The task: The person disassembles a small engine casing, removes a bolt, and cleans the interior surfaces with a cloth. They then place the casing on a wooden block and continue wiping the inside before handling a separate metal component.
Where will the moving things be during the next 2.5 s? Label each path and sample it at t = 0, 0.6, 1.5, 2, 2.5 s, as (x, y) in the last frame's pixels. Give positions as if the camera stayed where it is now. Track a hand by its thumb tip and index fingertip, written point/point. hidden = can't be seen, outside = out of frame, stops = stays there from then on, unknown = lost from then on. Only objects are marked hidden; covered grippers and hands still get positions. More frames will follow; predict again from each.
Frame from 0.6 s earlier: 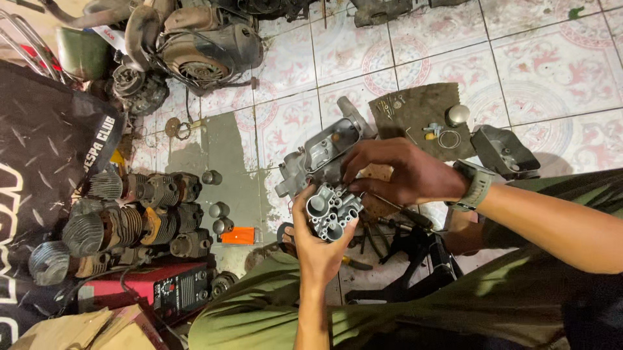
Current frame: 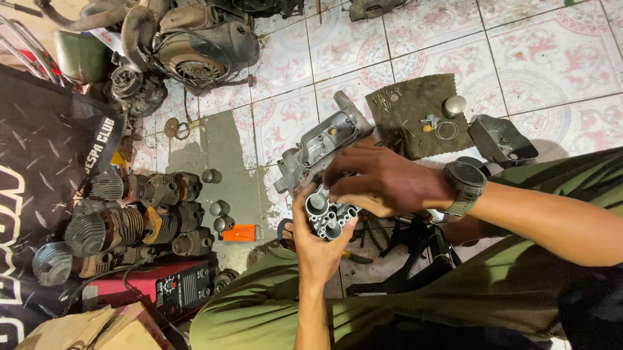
silver carburetor body: (330, 213) (327, 202) (318, 200) (322, 216) (334, 227)
black and yellow screwdriver: (406, 199) (406, 199) (403, 202) (373, 146) (360, 208)
left hand: (352, 219)/(310, 184) (348, 212)/(313, 186) (337, 206)/(303, 185) (343, 221)/(308, 198) (357, 233)/(320, 207)
right hand: (337, 196)/(327, 199) (414, 103)/(406, 100) (406, 196)/(413, 191) (378, 160)/(376, 143) (363, 221)/(352, 200)

